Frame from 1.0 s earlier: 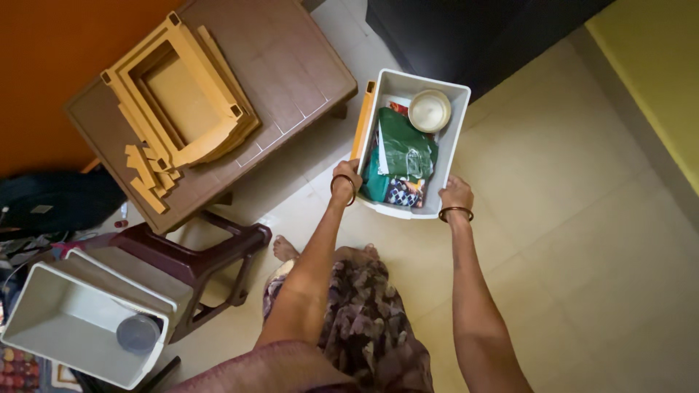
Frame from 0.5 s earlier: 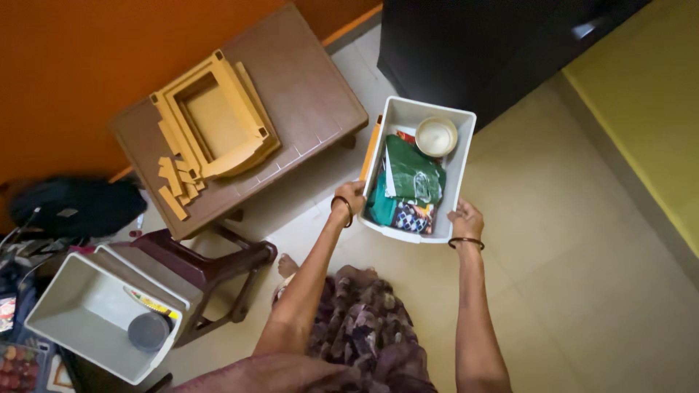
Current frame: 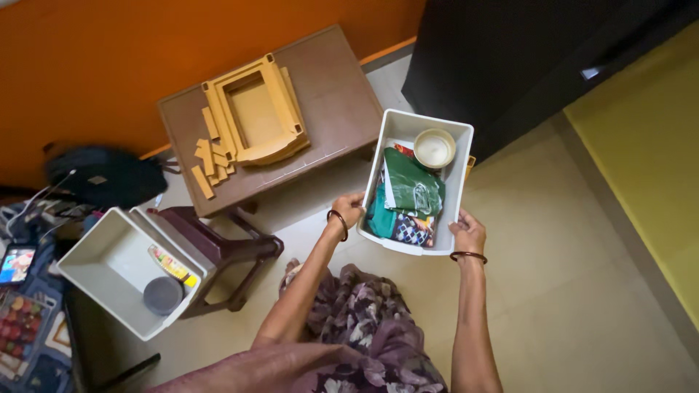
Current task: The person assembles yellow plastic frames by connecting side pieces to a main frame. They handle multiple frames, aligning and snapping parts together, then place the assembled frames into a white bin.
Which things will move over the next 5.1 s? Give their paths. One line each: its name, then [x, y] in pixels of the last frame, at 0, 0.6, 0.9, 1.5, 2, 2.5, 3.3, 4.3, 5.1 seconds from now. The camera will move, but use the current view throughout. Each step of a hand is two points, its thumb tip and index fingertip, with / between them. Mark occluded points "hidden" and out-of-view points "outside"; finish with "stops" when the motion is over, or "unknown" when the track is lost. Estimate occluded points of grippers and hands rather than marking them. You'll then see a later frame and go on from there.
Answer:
white plastic bin holding green packets and a round tub: [415, 183] [381, 200] [356, 200] [272, 211] [194, 235] [136, 254] [120, 272] [139, 276] [140, 273]
left hand: [362, 210]/[366, 193] [334, 231]/[335, 213] [313, 236]/[313, 214] [246, 265]/[240, 238] [188, 299]/[176, 275] [148, 329]/[135, 305] [144, 341]/[129, 323] [157, 343]/[150, 326] [153, 338]/[143, 322]
right hand: [450, 225]/[456, 209] [426, 231]/[431, 215] [406, 225]/[409, 209] [338, 227]/[337, 208] [268, 237]/[262, 217] [217, 250]/[206, 232] [196, 267]/[185, 250] [200, 269]/[192, 256] [199, 268]/[197, 253]

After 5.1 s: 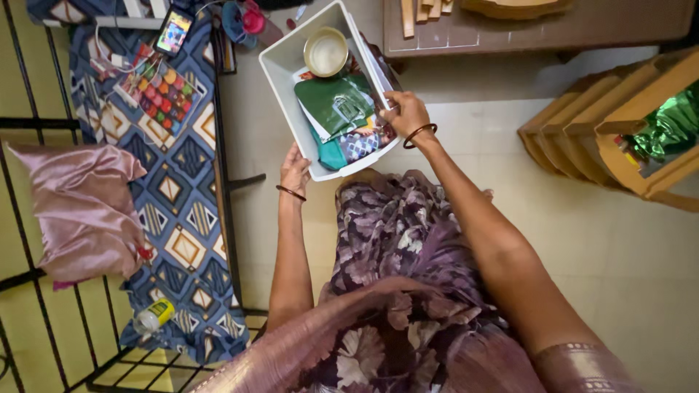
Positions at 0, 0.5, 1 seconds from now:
left hand: [308, 163]/[301, 142] [302, 131]/[279, 119] [381, 109]/[375, 85]
right hand: [384, 114]/[386, 95] [409, 119]/[414, 106] [482, 136]/[489, 124]

